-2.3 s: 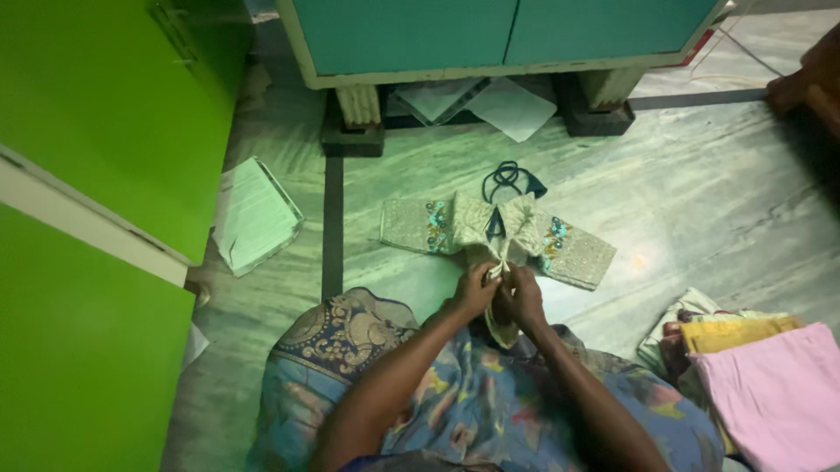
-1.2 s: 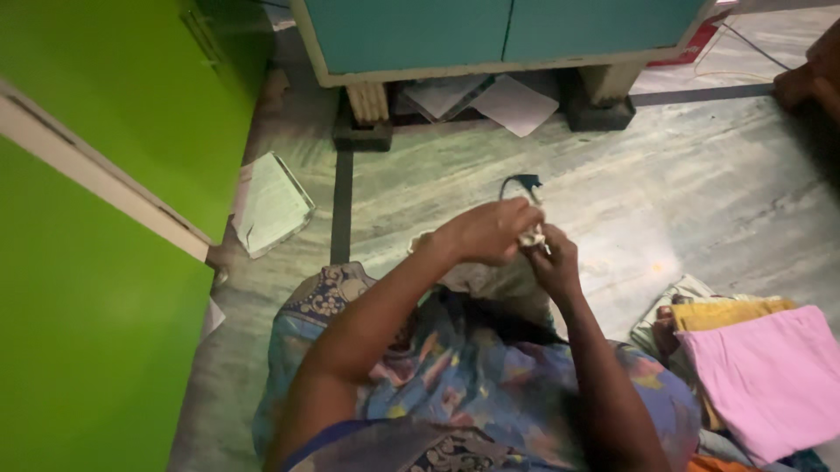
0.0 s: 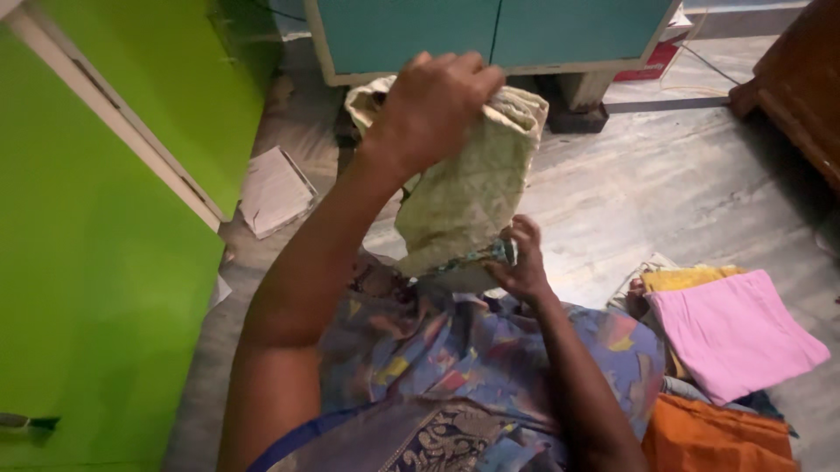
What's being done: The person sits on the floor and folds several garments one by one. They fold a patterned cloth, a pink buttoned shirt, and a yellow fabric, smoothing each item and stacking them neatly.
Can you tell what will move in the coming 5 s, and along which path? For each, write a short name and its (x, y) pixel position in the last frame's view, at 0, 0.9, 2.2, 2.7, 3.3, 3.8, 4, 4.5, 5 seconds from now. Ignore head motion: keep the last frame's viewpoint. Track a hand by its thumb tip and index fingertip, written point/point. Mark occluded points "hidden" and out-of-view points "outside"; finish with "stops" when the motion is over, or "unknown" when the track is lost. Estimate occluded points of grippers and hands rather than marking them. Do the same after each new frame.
cream embroidered blouse with teal ties: (466, 184) (483, 170) (539, 150) (575, 157) (542, 165) (523, 190) (522, 208) (510, 221) (487, 232)
left hand: (471, 95)/(489, 83) (377, 80)/(366, 57) (494, 219)/(469, 163) (518, 224)/(516, 220) (456, 154)/(453, 144) (458, 180)/(456, 162) (466, 212)/(460, 185) (448, 207)/(440, 189) (433, 200)/(429, 180)
right hand: (487, 263)/(504, 231) (611, 212)/(607, 217) (659, 66)/(650, 66) (714, 64)/(701, 58) (682, 140)/(667, 121) (661, 196)/(644, 182) (630, 230)/(629, 205) (602, 247)/(616, 221) (572, 261)/(592, 239)

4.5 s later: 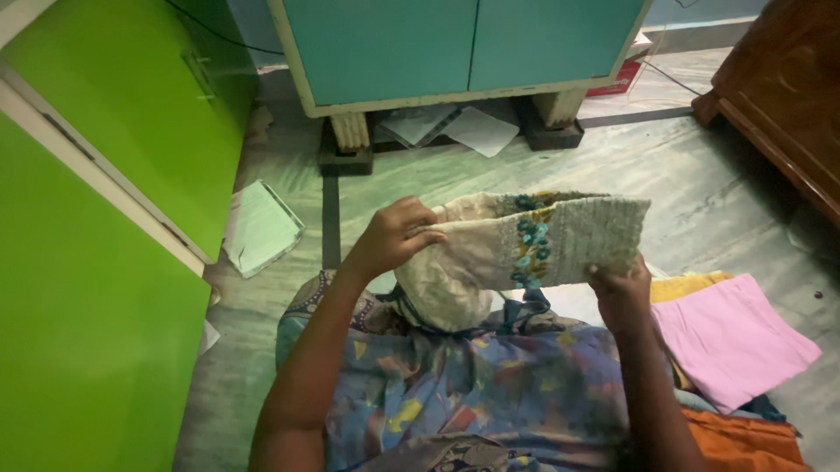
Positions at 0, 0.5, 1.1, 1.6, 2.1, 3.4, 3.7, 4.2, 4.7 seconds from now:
cream embroidered blouse with teal ties: (505, 249) (484, 263) (459, 256) (530, 209) (508, 141) (499, 230) (498, 258) (505, 268) (506, 268)
left hand: (444, 241)/(435, 224) (430, 236)/(424, 217) (425, 211)/(413, 198) (433, 228)/(422, 208) (410, 115)/(402, 107) (456, 252)/(456, 252) (448, 290)/(442, 265) (454, 285)/(451, 273) (351, 232)/(348, 236)
right hand: (596, 268)/(607, 241) (569, 285)/(587, 261) (535, 277)/(535, 266) (660, 94)/(657, 102) (637, 102)/(635, 102) (575, 285)/(560, 282) (574, 315)/(569, 310) (591, 321)/(579, 315) (583, 328)/(578, 322)

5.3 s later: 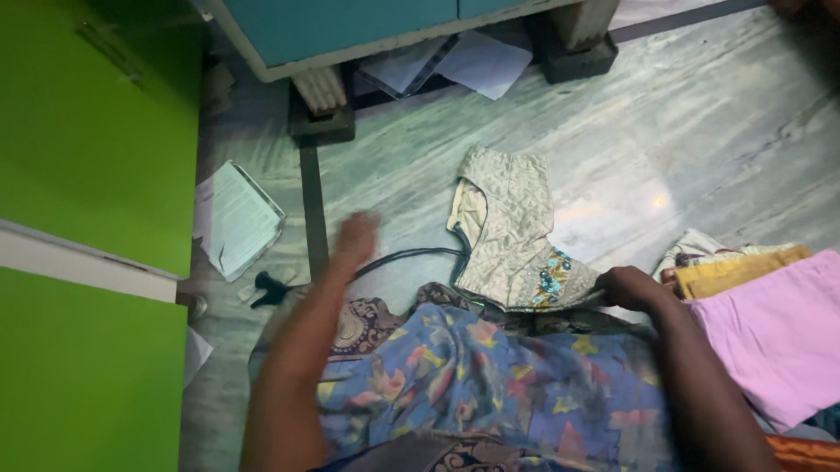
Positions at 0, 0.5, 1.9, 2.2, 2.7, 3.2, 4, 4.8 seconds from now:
cream embroidered blouse with teal ties: (509, 239) (515, 235) (507, 223) (507, 236) (506, 230) (509, 212) (482, 229) (480, 235)
left hand: (372, 230)/(379, 218) (469, 292)/(475, 279) (462, 255)/(465, 247) (465, 282)/(469, 281) (458, 279)/(463, 274) (465, 279)/(457, 267) (449, 224)/(433, 211) (483, 248)/(487, 247)
right hand: (602, 302)/(597, 292) (604, 300)/(602, 294) (590, 291)/(580, 280) (590, 308)/(576, 300) (582, 264)/(571, 255) (488, 257)/(485, 239) (492, 263)/(483, 250) (492, 246)/(475, 248)

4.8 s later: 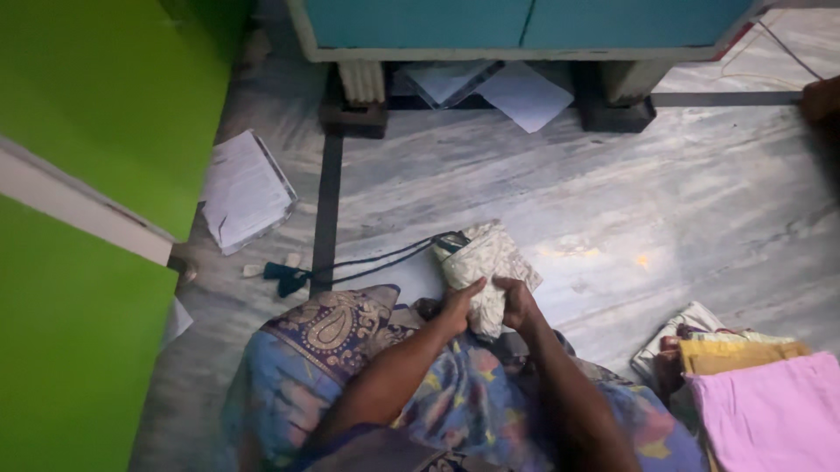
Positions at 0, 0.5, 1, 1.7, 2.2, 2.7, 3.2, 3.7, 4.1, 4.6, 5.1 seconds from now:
cream embroidered blouse with teal ties: (486, 266) (489, 267) (488, 289) (487, 319) (364, 262) (308, 210) (357, 245) (585, 425) (515, 265) (425, 236) (496, 337)
left hand: (486, 281)/(489, 279) (491, 284)/(487, 282) (493, 284)/(489, 275) (495, 334)/(507, 300) (357, 276)/(370, 243) (295, 210)/(286, 183) (367, 228)/(356, 211) (502, 423)/(551, 404) (492, 330)/(488, 268) (421, 232)/(401, 217) (470, 329)/(470, 309)
right hand: (495, 280)/(478, 278) (499, 283)/(508, 271) (527, 260)/(526, 259) (589, 261)/(527, 266) (639, 262)/(632, 271) (679, 301)/(664, 296) (635, 411)/(613, 402) (610, 236)/(596, 229) (595, 293)/(589, 288) (567, 339)/(556, 314) (488, 298)/(477, 300)

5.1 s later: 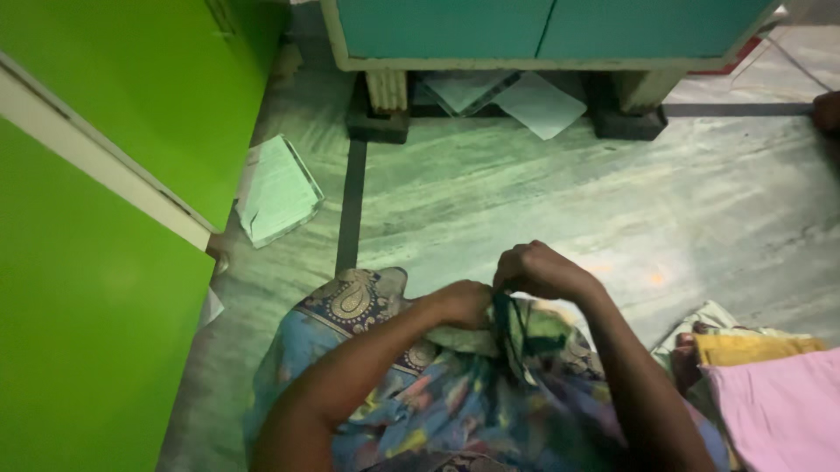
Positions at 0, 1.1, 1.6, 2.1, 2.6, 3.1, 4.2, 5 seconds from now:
cream embroidered blouse with teal ties: (514, 330) (523, 333) (492, 318) (489, 319) (668, 243) (708, 275) (701, 272) (701, 281)
pink sleeveless buttoned shirt: (784, 413) (784, 413) (784, 413) (784, 413) (784, 413) (784, 413) (784, 413) outside
left hand: (489, 325)/(489, 307) (487, 325)/(512, 303) (481, 312)/(485, 294) (474, 320)/(485, 300) (481, 289)/(485, 246) (478, 306)/(494, 264) (463, 323)/(476, 286) (467, 322)/(477, 287)
right hand: (508, 291)/(498, 292) (516, 294)/(508, 281) (495, 330)/(489, 262) (484, 328)/(484, 294) (672, 256)/(673, 247) (665, 296)/(675, 272) (678, 275)/(717, 261) (792, 360)/(794, 362)

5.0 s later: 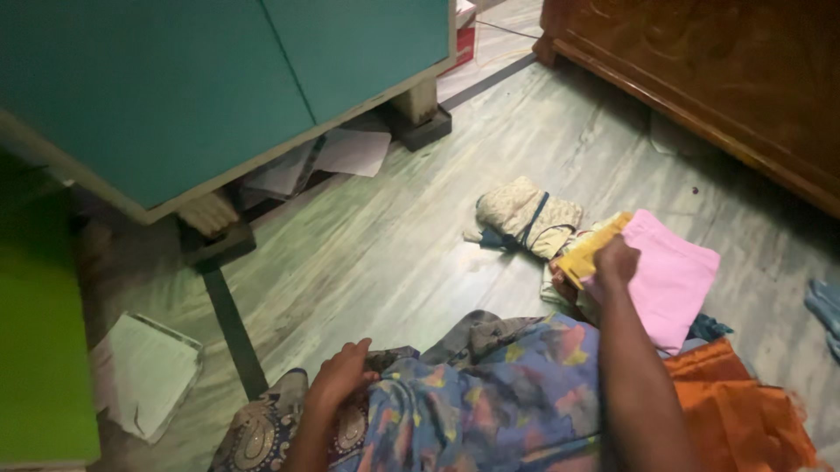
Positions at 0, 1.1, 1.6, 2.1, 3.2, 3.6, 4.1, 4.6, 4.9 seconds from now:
pink sleeveless buttoned shirt: (667, 278) (379, 311) (377, 294) (316, 324) (432, 263) (450, 291) (397, 310) (392, 311) (390, 308)
left hand: (377, 377)/(369, 340) (365, 329)/(365, 308) (309, 328)/(295, 305) (283, 326)/(292, 307) (288, 311)/(288, 298) (234, 291)/(232, 277) (333, 295)/(290, 266) (411, 387)/(396, 353) (416, 389)/(402, 365)
right hand: (608, 240)/(612, 240) (419, 310)/(409, 286) (455, 287)/(458, 280) (394, 355)/(386, 316) (499, 205)/(496, 201) (563, 212)/(559, 195) (459, 224)/(455, 195) (426, 368)/(421, 350) (417, 362)/(421, 354)

